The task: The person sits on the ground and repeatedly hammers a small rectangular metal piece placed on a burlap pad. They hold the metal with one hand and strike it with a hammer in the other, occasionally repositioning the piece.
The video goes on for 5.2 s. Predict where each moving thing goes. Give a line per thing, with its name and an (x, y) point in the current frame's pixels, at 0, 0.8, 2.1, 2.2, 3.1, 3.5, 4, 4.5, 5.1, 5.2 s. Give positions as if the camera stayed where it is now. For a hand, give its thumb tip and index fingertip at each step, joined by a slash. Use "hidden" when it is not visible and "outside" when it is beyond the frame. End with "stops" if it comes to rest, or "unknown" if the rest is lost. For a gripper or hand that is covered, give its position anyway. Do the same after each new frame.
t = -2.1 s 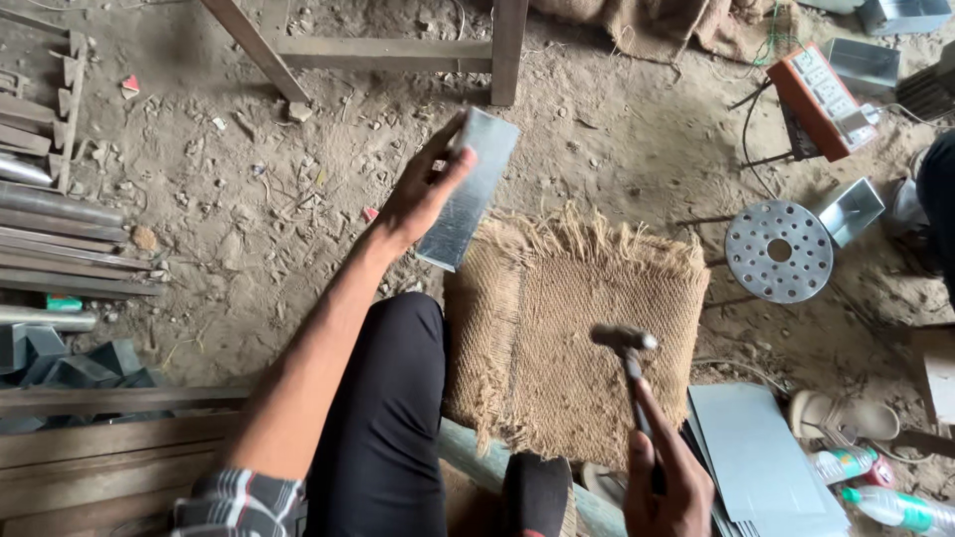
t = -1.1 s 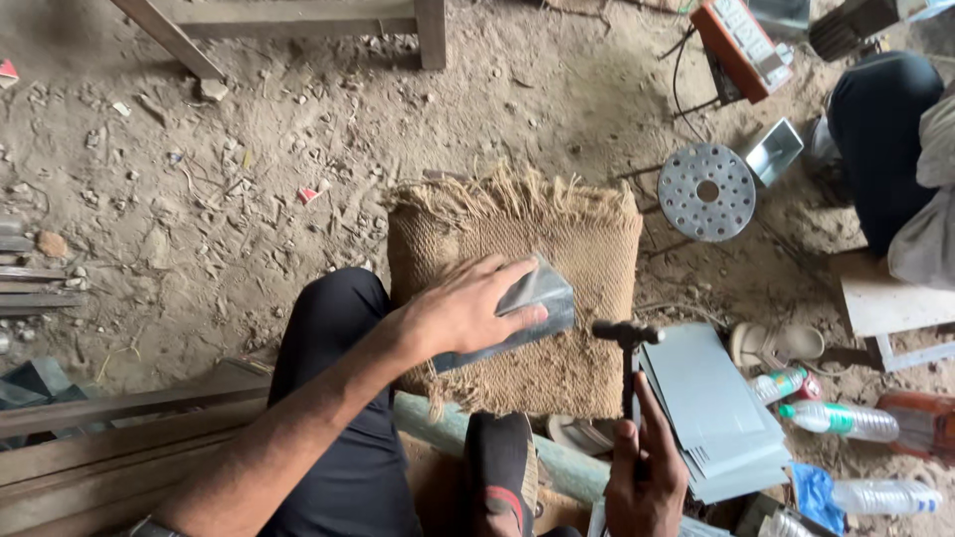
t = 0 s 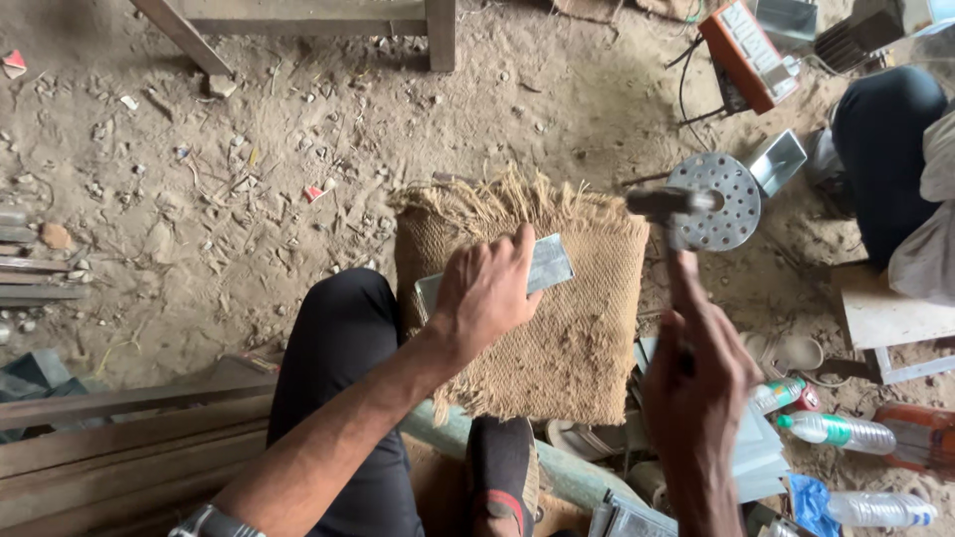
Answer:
rectangular sheet metal box: (522, 268) (532, 308) (566, 260) (562, 257) (551, 261) (553, 265) (545, 336) (574, 356) (590, 321) (589, 320)
ball-peen hammer: (676, 236) (652, 374) (678, 427) (676, 424) (694, 379) (835, 411) (741, 377) (741, 370) (706, 350) (704, 353)
left hand: (537, 281)/(519, 233) (544, 341)/(537, 247) (597, 310)/(517, 214) (600, 299)/(525, 211) (577, 303)/(519, 225) (580, 299)/(517, 223) (556, 357)/(519, 247) (602, 399)/(550, 261) (625, 398)/(553, 240) (623, 397)/(552, 241)
right hand: (675, 317)/(693, 259) (636, 425)/(663, 383) (669, 473)/(695, 437) (669, 481)/(688, 443) (722, 421)/(741, 389) (753, 421)/(767, 398) (696, 438)/(680, 427) (681, 415)/(676, 416) (675, 394)/(647, 381) (677, 394)/(649, 384)

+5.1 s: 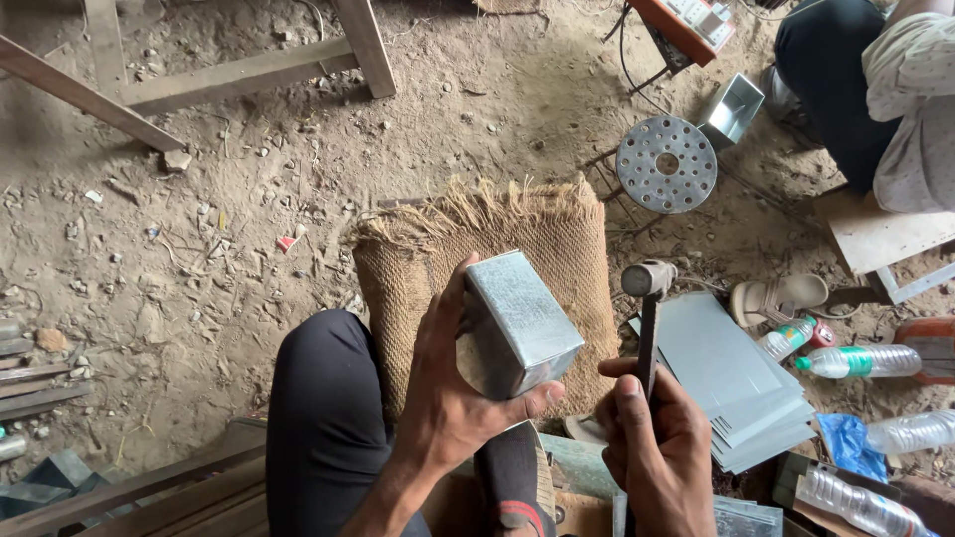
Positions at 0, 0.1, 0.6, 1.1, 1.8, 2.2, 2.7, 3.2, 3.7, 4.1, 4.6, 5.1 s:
rectangular sheet metal box: (516, 328) (516, 328) (521, 322) (483, 284) (496, 293) (534, 303) (550, 328) (535, 332) (500, 338) (520, 353) (532, 373) (522, 364)
ball-peen hammer: (649, 328) (649, 331) (643, 314) (625, 296) (635, 379) (687, 354) (638, 339) (635, 312) (571, 319) (597, 336) (602, 363) (703, 457)
left hand: (565, 397)/(466, 258) (564, 396)/(466, 258) (558, 385)/(467, 254) (520, 316)/(486, 217) (522, 330)/(481, 219) (574, 364)/(486, 242) (577, 385)/(507, 267) (571, 381)/(499, 276) (527, 403)/(496, 302) (540, 405)/(545, 357) (550, 369)/(543, 320) (536, 358)/(534, 298)
right hand: (626, 379)/(601, 370) (629, 378)/(605, 372) (626, 376)/(621, 340) (632, 381)/(645, 329) (625, 414)/(623, 391) (625, 386)/(632, 388) (618, 370)/(596, 367) (597, 361)/(589, 363) (546, 373)/(549, 366) (568, 387)/(563, 359) (569, 404)/(564, 412) (692, 500)/(674, 489)

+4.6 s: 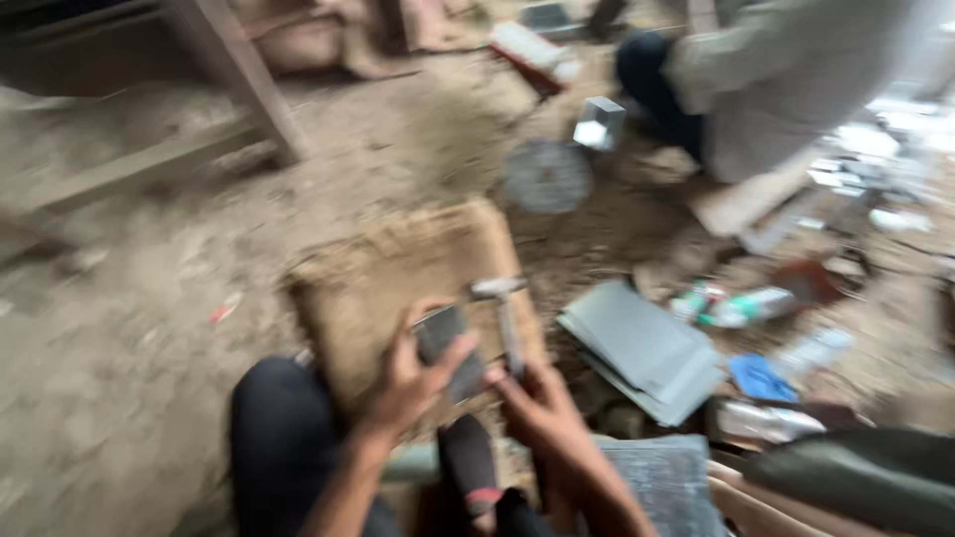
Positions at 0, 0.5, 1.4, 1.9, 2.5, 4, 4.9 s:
rectangular sheet metal box: (449, 352) (437, 345) (433, 341) (389, 292) (395, 306) (397, 300) (390, 299)
ball-peen hammer: (507, 328) (603, 380) (598, 343) (507, 329) (468, 299) (448, 262) (461, 257)
left hand: (460, 341)/(450, 306) (442, 331)/(438, 289) (453, 399)/(401, 290) (417, 302)/(385, 263) (395, 321)/(382, 274) (389, 325)/(382, 275) (380, 311)/(373, 277)
right hand: (487, 370)/(487, 382) (602, 416)/(591, 416) (596, 389)/(585, 388) (524, 369)/(526, 318) (480, 345)/(464, 295) (478, 314)/(460, 272) (481, 309)/(467, 263)

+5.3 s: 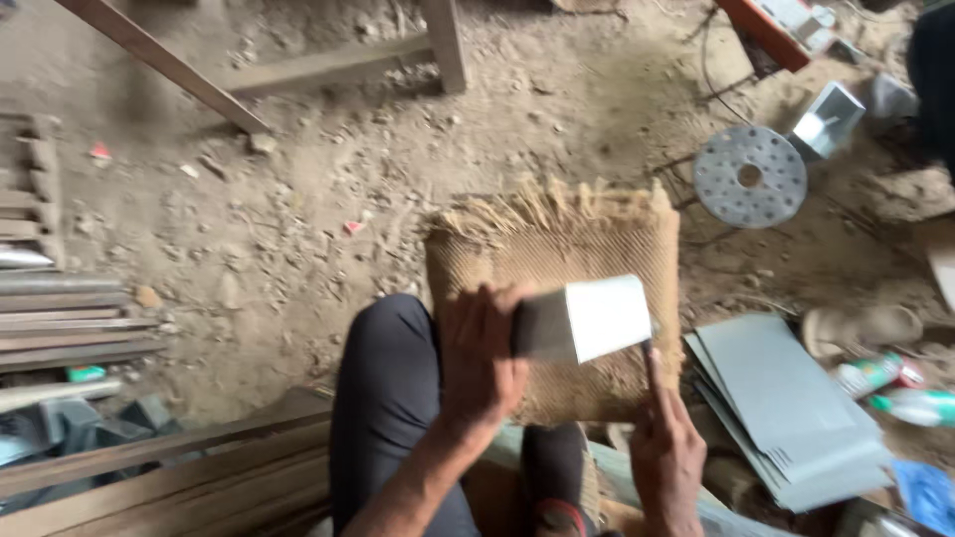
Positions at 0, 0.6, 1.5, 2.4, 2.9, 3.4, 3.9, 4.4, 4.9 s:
rectangular sheet metal box: (582, 321) (584, 341) (541, 296) (539, 300) (541, 294) (542, 283) (541, 294) (542, 295) (561, 301)
ball-peen hammer: (651, 358) (646, 355) (640, 351) (668, 333) (646, 293) (647, 303) (652, 317) (656, 376) (653, 402)
left hand: (522, 316)/(519, 285) (541, 334)/(522, 301) (547, 321)/(539, 261) (551, 317)/(545, 258) (546, 315)/(542, 260) (559, 308)/(546, 248) (546, 317)/(540, 257) (579, 316)/(548, 255) (580, 333)/(552, 273)
right hand: (646, 405)/(653, 352) (644, 403)/(651, 356) (650, 410)/(656, 351) (674, 405)/(688, 342) (653, 376)/(658, 316) (654, 384)/(661, 326) (661, 405)/(666, 342) (645, 435)/(673, 382) (647, 455)/(669, 403)

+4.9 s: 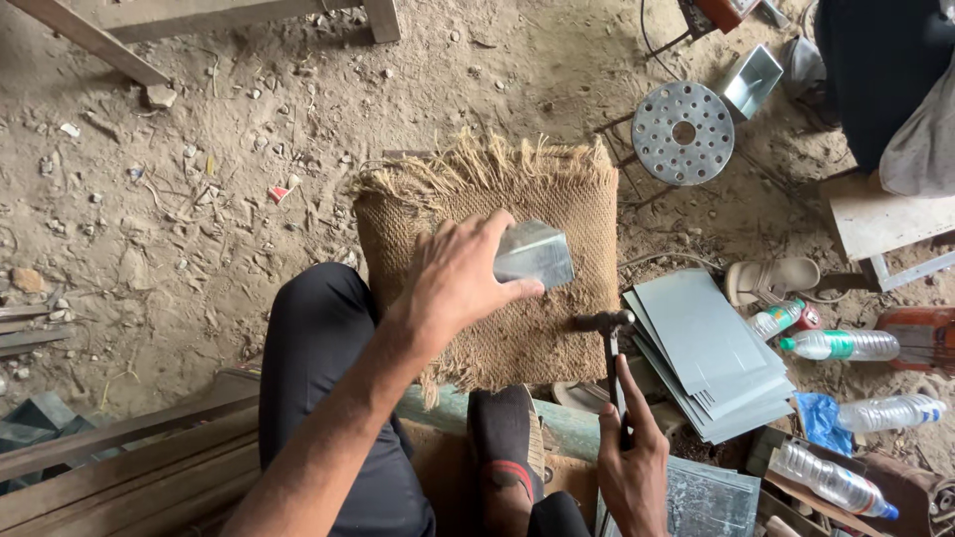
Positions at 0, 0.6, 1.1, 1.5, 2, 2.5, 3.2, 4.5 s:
rectangular sheet metal box: (519, 261) (493, 271) (486, 260) (486, 259) (500, 268) (487, 250) (486, 251) (480, 257)
ball-peen hammer: (612, 358) (621, 329) (646, 281) (630, 348) (633, 349) (614, 361) (719, 315) (626, 344)
left hand: (540, 293)/(509, 233) (513, 257)/(505, 219) (513, 238)/(524, 193) (505, 232)/(520, 196) (519, 294)/(504, 210) (510, 294)/(467, 162) (516, 291)/(495, 185) (513, 297)/(473, 183)
right hand: (607, 409)/(627, 358) (629, 392)/(641, 342) (630, 353)/(649, 304) (587, 365)/(593, 334) (624, 399)/(649, 358) (618, 408)/(638, 372) (694, 383)/(735, 337) (626, 387)/(643, 347)

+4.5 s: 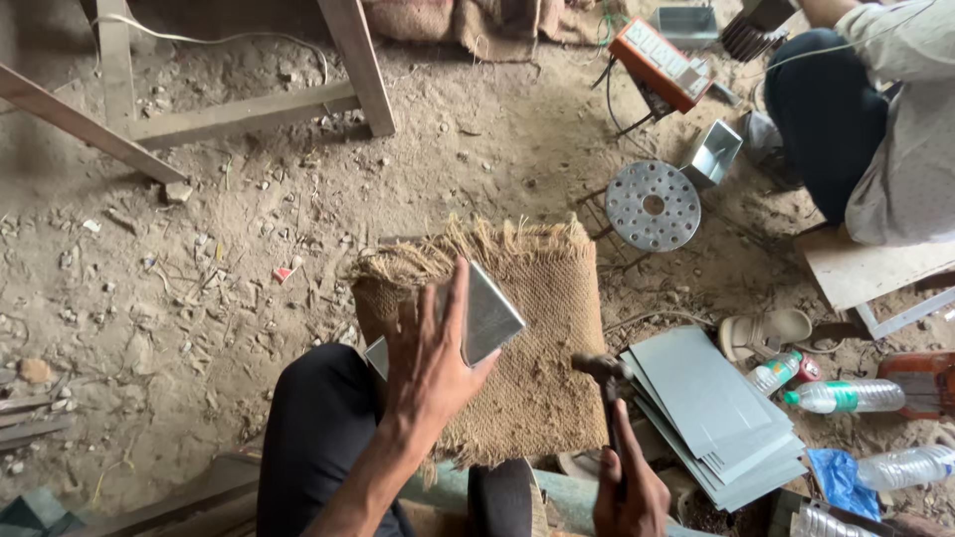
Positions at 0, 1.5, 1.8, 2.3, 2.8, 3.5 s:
rectangular sheet metal box: (463, 324) (483, 335) (482, 335) (481, 332) (479, 333) (487, 338)
ball-peen hammer: (610, 400) (609, 408) (569, 412) (719, 484) outside (642, 433)
left hand: (498, 360)/(452, 258) (506, 365)/(491, 304) (483, 341)/(492, 301) (472, 330)/(491, 296) (469, 330)/(488, 298) (477, 334)/(489, 304)
right hand: (614, 444)/(627, 402) (616, 462)/(641, 411) (581, 460)/(583, 455) (591, 455)/(606, 434) (730, 493)/(714, 485) (610, 448)/(603, 446)

